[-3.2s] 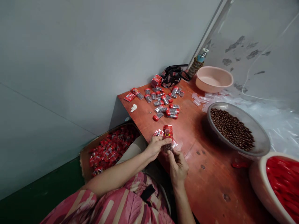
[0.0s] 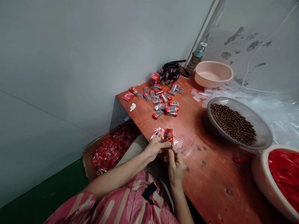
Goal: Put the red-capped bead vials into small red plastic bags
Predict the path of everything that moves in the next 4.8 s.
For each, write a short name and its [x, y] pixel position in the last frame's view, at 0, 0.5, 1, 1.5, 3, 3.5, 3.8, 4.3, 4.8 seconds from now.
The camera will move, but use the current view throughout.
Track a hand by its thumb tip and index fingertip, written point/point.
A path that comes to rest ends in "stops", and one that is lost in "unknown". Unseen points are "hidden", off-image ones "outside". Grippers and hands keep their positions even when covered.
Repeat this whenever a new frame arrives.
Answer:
small red plastic bag: hidden hidden hidden hidden [153, 127] [159, 131] [162, 131] [165, 129] [165, 129]
red-capped bead vial: [171, 110] [171, 110] [171, 110] [171, 110] [162, 136] [164, 138] stops
left hand: [171, 142]/[170, 143] [172, 147]/[171, 153] [145, 140]/[146, 136] [171, 141]/[175, 138] [153, 123]/[153, 125] [159, 125]/[158, 128] [162, 128]/[162, 128] [166, 132]/[167, 135] [168, 135]/[167, 139]
right hand: [171, 151]/[169, 150] [173, 146]/[173, 150] [181, 143]/[179, 145] [183, 143]/[182, 144] [164, 141]/[163, 140] [163, 143]/[163, 141] [164, 143]/[164, 142] stops

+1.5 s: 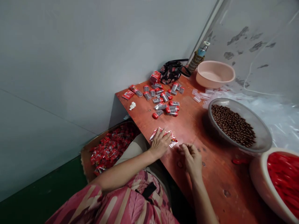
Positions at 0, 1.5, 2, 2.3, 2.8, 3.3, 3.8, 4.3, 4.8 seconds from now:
small red plastic bag: hidden [153, 127] [159, 131] [162, 131] [165, 129] [166, 130] [164, 134] hidden hidden
red-capped bead vial: [171, 110] [163, 136] [165, 139] [166, 138] [166, 139] [166, 139] [165, 140] hidden hidden
left hand: [171, 142]/[175, 138] [153, 123]/[153, 125] [159, 125]/[158, 128] [163, 128]/[163, 129] [166, 133]/[167, 136] [168, 136]/[168, 140] [167, 140]/[166, 143] [150, 139]/[150, 135] [172, 141]/[176, 139]
right hand: [183, 144]/[182, 145] [164, 141]/[163, 141] [163, 143]/[163, 142] [164, 143]/[163, 142] [166, 143]/[163, 144] [166, 142]/[163, 143] [167, 144]/[168, 142] [180, 141]/[179, 143] [182, 142]/[181, 142]

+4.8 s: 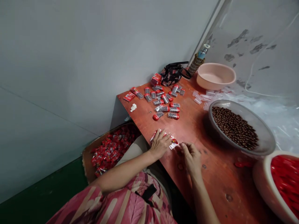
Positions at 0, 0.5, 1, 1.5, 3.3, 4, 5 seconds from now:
small red plastic bag: hidden [171, 137] [159, 133] [152, 131] [160, 128] [162, 129] [157, 132]
red-capped bead vial: [173, 116] [173, 116] [173, 116] [172, 116] [165, 140] [163, 143] [160, 140]
left hand: [172, 143]/[176, 141] [171, 139]/[170, 138] [159, 133]/[160, 137] [152, 129]/[152, 132] [162, 133]/[163, 134] [164, 136]/[165, 139] [159, 135]/[161, 138]
right hand: [182, 143]/[181, 144] [176, 136]/[179, 133] [174, 132]/[177, 130] [174, 118]/[171, 115] [161, 144]/[162, 142] [164, 142]/[163, 145] [163, 146]/[165, 143]

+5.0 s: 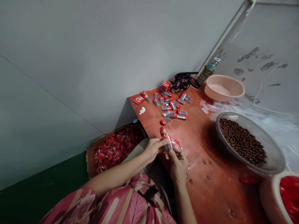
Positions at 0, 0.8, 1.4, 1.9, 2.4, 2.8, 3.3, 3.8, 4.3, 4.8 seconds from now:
small red plastic bag: [165, 137] [156, 141] hidden hidden hidden hidden hidden hidden hidden hidden
red-capped bead vial: [168, 145] [159, 146] hidden hidden hidden hidden hidden hidden hidden hidden
small red plastic bag: hidden hidden hidden [182, 146] [166, 142] [152, 134] [156, 130] [160, 132] stops
red-capped bead vial: [165, 121] [165, 121] [165, 121] [165, 121] [165, 121] [165, 121] [164, 145] [167, 144] [168, 144] [170, 144]
left hand: [168, 140]/[168, 143] [158, 146]/[161, 149] [181, 153]/[182, 144] [181, 151]/[185, 145] [166, 142]/[165, 147] [154, 132]/[153, 136] [156, 129]/[155, 131] [160, 130]/[160, 131] stops
right hand: [170, 151]/[172, 149] [161, 149]/[166, 148] [191, 156]/[189, 159] [186, 146]/[188, 142] [173, 130]/[172, 130] [168, 120]/[166, 119] [165, 150]/[165, 146] [168, 149]/[168, 145] stops

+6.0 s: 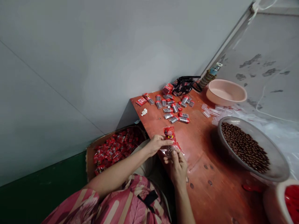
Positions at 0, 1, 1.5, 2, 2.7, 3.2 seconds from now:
small red plastic bag: [170, 136] [173, 139] [169, 139] [169, 142] hidden hidden
left hand: [174, 143]/[174, 145] [174, 144]/[173, 148] [173, 144]/[171, 148] [170, 147]/[170, 151] [173, 156]/[172, 146] [179, 152]/[185, 152]
right hand: [174, 152]/[171, 148] [174, 154]/[176, 150] [173, 154]/[174, 152] [171, 157]/[172, 152] [188, 157]/[186, 158] [190, 152]/[190, 150]

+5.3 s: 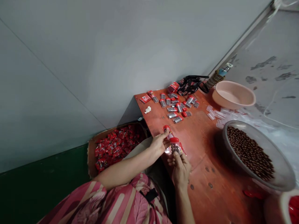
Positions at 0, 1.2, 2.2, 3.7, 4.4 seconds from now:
small red plastic bag: [168, 133] [174, 135] hidden hidden hidden
red-capped bead vial: [186, 114] [186, 114] [186, 114] [187, 113] [176, 144]
left hand: [168, 130]/[167, 133] [178, 139]/[177, 142] [170, 153]/[170, 144] [168, 131]/[167, 134] [166, 128]/[165, 131]

